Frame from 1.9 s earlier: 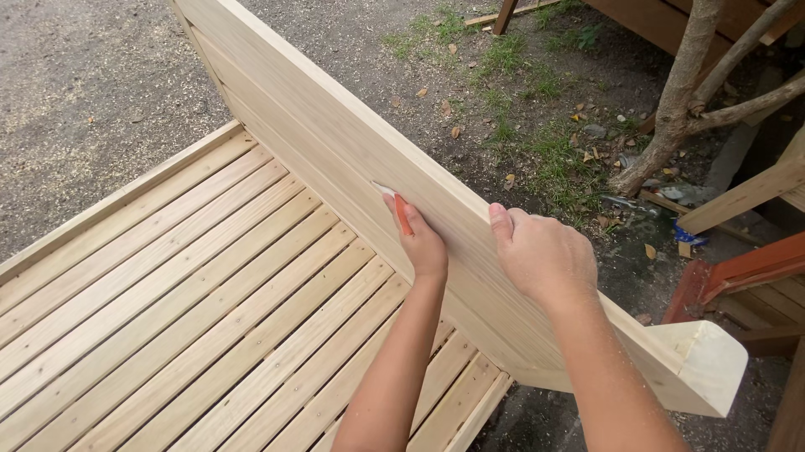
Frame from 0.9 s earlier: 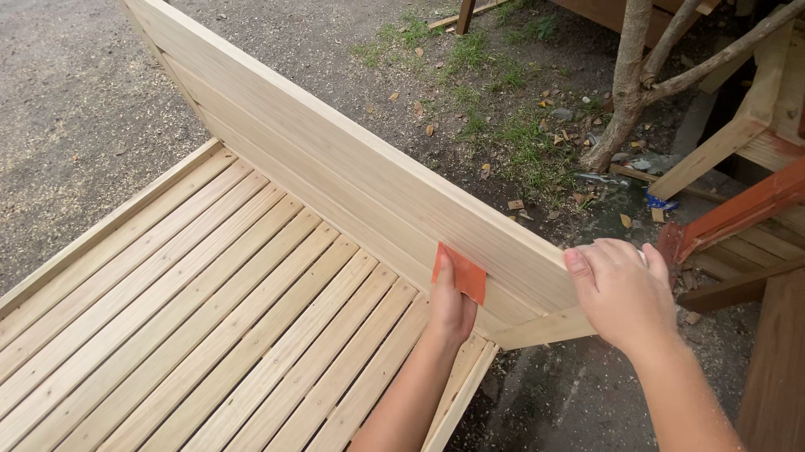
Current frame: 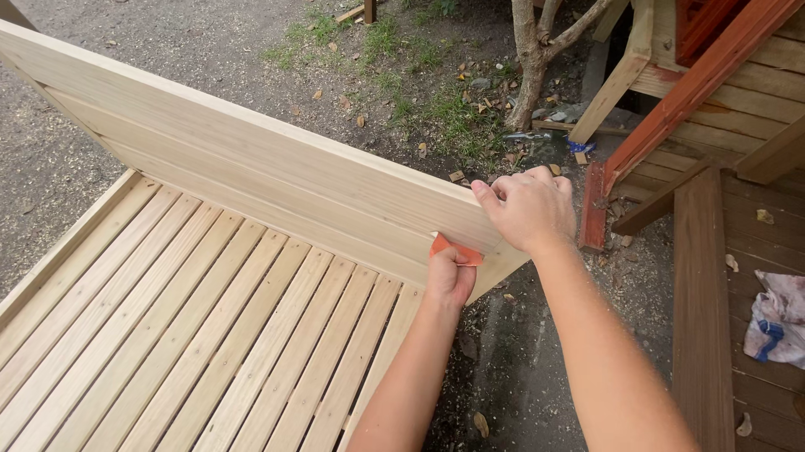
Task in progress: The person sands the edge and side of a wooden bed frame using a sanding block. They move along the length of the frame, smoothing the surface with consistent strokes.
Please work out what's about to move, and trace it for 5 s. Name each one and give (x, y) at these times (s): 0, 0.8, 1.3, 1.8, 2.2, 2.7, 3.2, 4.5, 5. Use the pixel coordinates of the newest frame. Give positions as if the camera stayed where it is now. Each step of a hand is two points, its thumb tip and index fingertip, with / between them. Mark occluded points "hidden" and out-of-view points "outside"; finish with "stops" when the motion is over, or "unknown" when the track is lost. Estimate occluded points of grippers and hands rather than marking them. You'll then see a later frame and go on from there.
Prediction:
orange and white sandpaper: (455, 251) (459, 264) (453, 260) (451, 258) (459, 263) (452, 266) (463, 278) (455, 274) (446, 278)
left hand: (463, 264)/(452, 222) (469, 270)/(464, 229) (455, 263)/(448, 223) (460, 265)/(454, 229) (467, 267)/(453, 229) (457, 274)/(443, 228) (470, 289)/(457, 240) (461, 292)/(461, 247) (449, 290)/(447, 242)
right hand: (474, 184)/(495, 199) (475, 194)/(498, 209) (472, 198)/(497, 215) (475, 200)/(500, 219) (476, 204)/(500, 220) (478, 205)/(503, 220) (477, 209)/(501, 224) stops

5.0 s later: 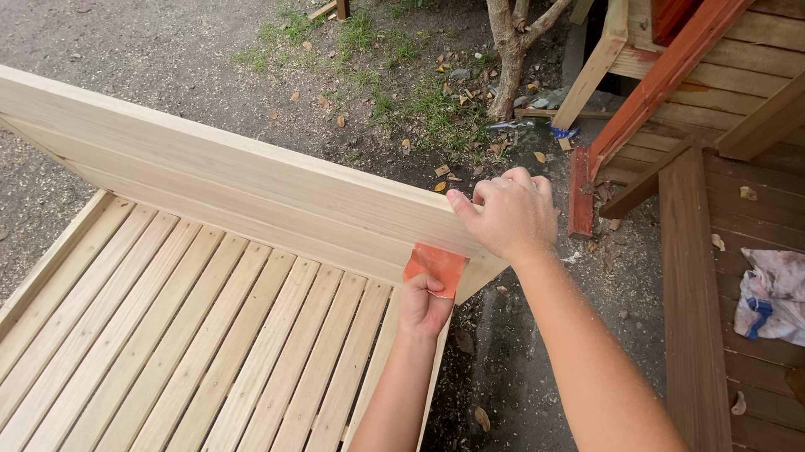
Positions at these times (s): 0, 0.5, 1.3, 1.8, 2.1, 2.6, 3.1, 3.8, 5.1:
orange and white sandpaper: (435, 267) (354, 234) (430, 251) (426, 254) (433, 255) (288, 210) (218, 187) (249, 197) (282, 186)
left hand: (438, 279)/(433, 230) (365, 244)/(353, 207) (433, 254)/(429, 216) (430, 257)/(423, 215) (439, 259)/(424, 215) (297, 213)/(285, 180) (227, 189)/(219, 157) (251, 198)/(234, 162) (306, 176)/(265, 173)
right hand: (452, 195)/(480, 209) (451, 198)/(481, 213) (451, 196)/(479, 208) (449, 196)/(479, 209) (451, 195)/(481, 210) (366, 166)/(390, 184) (268, 135)/(305, 157) (243, 125)/(282, 152) (435, 189)/(460, 199)

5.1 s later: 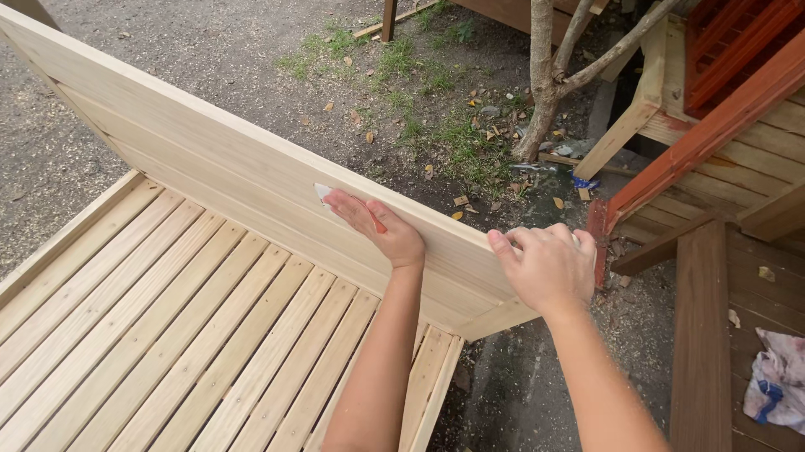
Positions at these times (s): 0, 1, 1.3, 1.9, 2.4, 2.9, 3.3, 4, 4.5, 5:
orange and white sandpaper: (351, 208) (517, 255) (419, 207) (364, 184) (427, 204) (512, 265) (415, 227) (481, 255) (443, 244) (406, 225)
left hand: (375, 203)/(337, 194) (545, 256)/(501, 237) (436, 204)/(401, 190) (373, 176)/(346, 167) (442, 204)/(413, 181) (537, 269)/(498, 249) (427, 224)/(398, 213) (501, 255)/(461, 244) (461, 245)/(428, 235) (424, 223)/(393, 212)
right hand: (495, 237)/(512, 247) (554, 242)/(542, 242) (539, 228)/(531, 232) (530, 215)/(529, 220) (533, 223)/(528, 228) (536, 224)/(531, 225) (527, 226)/(525, 222) (527, 230)/(527, 227) stops

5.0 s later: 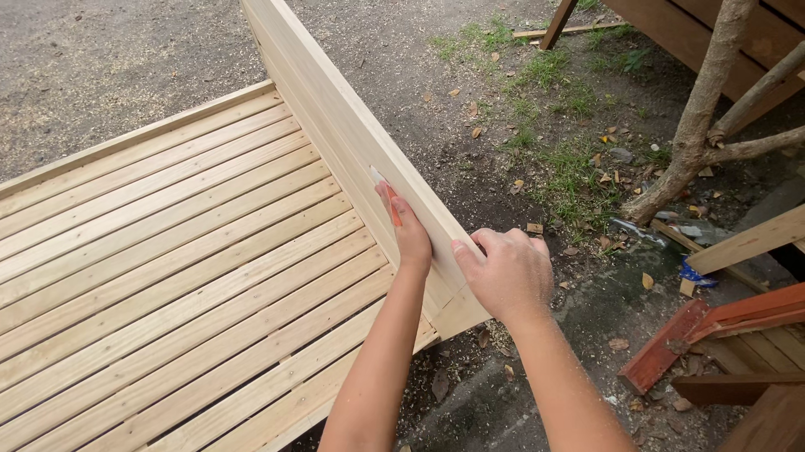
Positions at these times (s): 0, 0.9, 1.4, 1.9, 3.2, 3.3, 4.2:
orange and white sandpaper: (387, 198) (401, 213) (414, 219) (354, 148) outside (275, 34) (266, 17)
left hand: (398, 201)/(387, 185) (408, 212)/(392, 192) (431, 228)/(408, 199) (371, 157)/(357, 129) outside (299, 46)/(286, 22) (293, 21)/(285, 13)
right hand: (457, 245)/(473, 245) (453, 246)/(469, 246) (455, 237)/(463, 242) (439, 227)/(455, 247) (305, 62)/(327, 93) (302, 60)/(325, 92) (310, 63)/(328, 94)

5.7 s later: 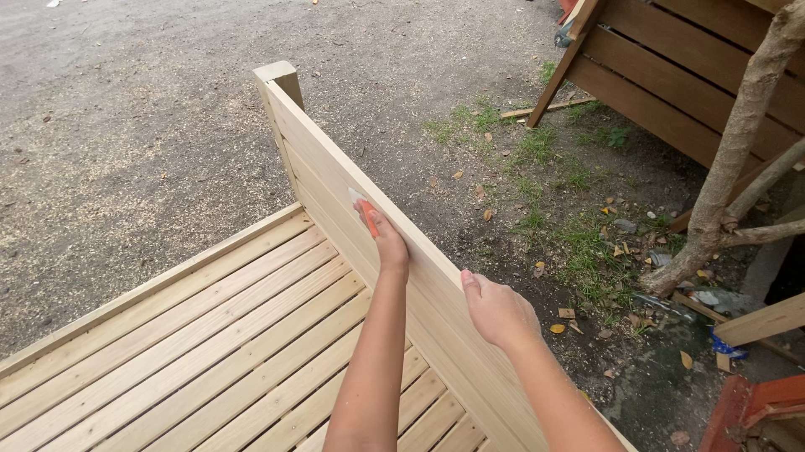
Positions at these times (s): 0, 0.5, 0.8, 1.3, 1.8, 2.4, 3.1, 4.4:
orange and white sandpaper: (365, 213) (368, 221) (447, 300) (382, 233) (391, 246) (388, 245) (439, 285) (448, 322)
left hand: (373, 213)/(361, 202) (371, 206)/(354, 203) (477, 313)/(449, 280) (397, 239)/(379, 215) (401, 244)/(384, 225) (413, 247)/(389, 226) (467, 300)/(438, 270) (467, 331)/(439, 305)
right hand: (470, 276)/(472, 282) (465, 273)/(470, 282) (463, 279)/(470, 294) (463, 281)/(470, 298) (443, 296)/(453, 253) (403, 253)/(398, 223) (483, 297)/(484, 296) (465, 292)/(474, 298)

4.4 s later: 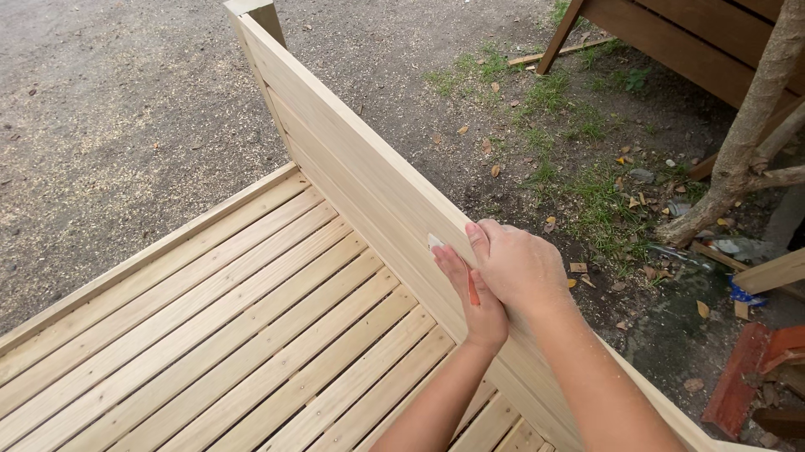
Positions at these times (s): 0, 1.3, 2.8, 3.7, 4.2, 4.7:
orange and white sandpaper: (455, 267) (469, 285) (497, 306) (367, 137) (327, 111) (307, 86)
left hand: (476, 275)/(445, 251) (484, 287)/(452, 271) (525, 318)/(486, 279) (382, 145)/(368, 121) (341, 124)/(329, 102) (316, 99)/(326, 82)
right hand: (473, 228)/(483, 237) (475, 230)/(488, 248) (494, 257)/(510, 268) (457, 218)/(478, 232) (363, 128)/(383, 144) (329, 100)/(348, 116)

